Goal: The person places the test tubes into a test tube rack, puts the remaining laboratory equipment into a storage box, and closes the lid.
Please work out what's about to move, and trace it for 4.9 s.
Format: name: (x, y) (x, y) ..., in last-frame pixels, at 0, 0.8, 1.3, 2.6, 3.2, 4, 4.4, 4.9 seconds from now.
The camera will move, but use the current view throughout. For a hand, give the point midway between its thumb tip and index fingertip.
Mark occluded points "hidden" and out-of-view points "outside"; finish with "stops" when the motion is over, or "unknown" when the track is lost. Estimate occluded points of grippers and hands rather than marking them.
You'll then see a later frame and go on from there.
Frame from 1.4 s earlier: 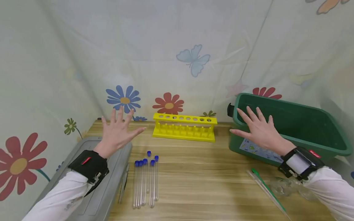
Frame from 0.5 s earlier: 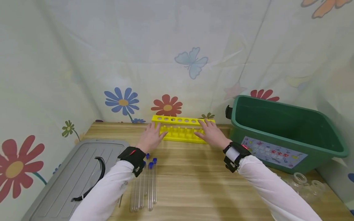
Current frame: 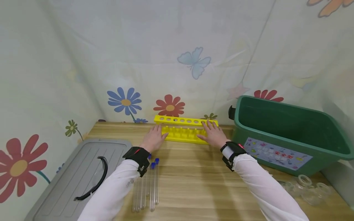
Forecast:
yellow test tube rack: (185, 129) (191, 142) (197, 146) (203, 157) (203, 162) stops
right hand: (202, 128) (211, 140) (218, 143) (227, 151) stops

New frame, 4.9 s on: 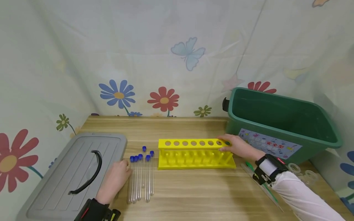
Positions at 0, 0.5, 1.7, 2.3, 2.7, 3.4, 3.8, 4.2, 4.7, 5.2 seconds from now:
clear test tube with blue cap: (130, 181) (129, 180) (129, 179) (130, 165) (138, 151) (152, 136) (160, 136) (165, 138) (167, 144) (168, 145)
left hand: (134, 166) (134, 167) (133, 167) (136, 151) (143, 139) (161, 121) (166, 123) (169, 127) (171, 133) (172, 136)

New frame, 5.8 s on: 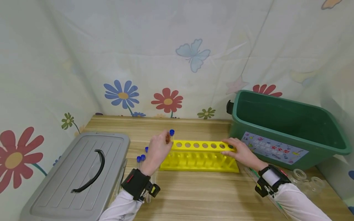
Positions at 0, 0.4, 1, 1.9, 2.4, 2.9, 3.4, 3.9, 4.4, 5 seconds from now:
clear test tube with blue cap: (138, 180) (138, 180) (137, 180) (137, 180) (135, 180) (133, 180) (132, 175) (136, 169) (143, 160) (158, 147)
left hand: (174, 139) (173, 141) (154, 140) (140, 160) (140, 163) (139, 164) (136, 159) (140, 151) (147, 142) (160, 130)

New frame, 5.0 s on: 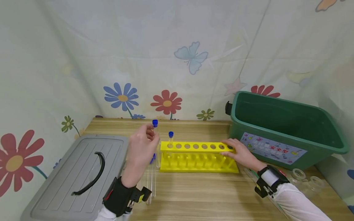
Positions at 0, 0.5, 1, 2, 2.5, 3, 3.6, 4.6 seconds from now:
clear test tube with blue cap: (157, 148) (172, 140) (176, 141) (180, 146) stops
left hand: (160, 131) (175, 128) (180, 128) (184, 134) (183, 136) (183, 137) (183, 139) (150, 156)

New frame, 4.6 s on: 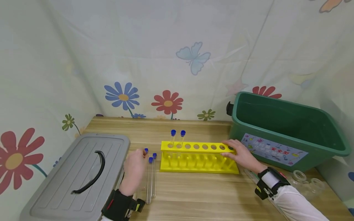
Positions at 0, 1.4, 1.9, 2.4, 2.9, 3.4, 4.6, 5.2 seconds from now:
clear test tube with blue cap: hidden (137, 179) (135, 179) (136, 172) (147, 157) (159, 146) (184, 143) (188, 146)
left hand: (150, 156) (142, 163) (140, 163) (138, 158) (149, 141) (161, 131) (189, 132) (193, 133)

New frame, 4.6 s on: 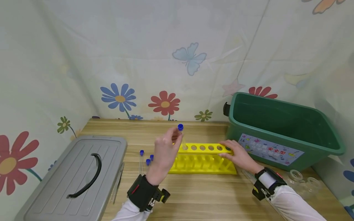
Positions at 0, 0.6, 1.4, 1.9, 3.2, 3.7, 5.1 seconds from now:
clear test tube with blue cap: (181, 144) (185, 147) (186, 149) stops
left hand: (186, 133) (190, 134) (191, 138) (190, 140) (162, 141) (146, 152) (145, 157)

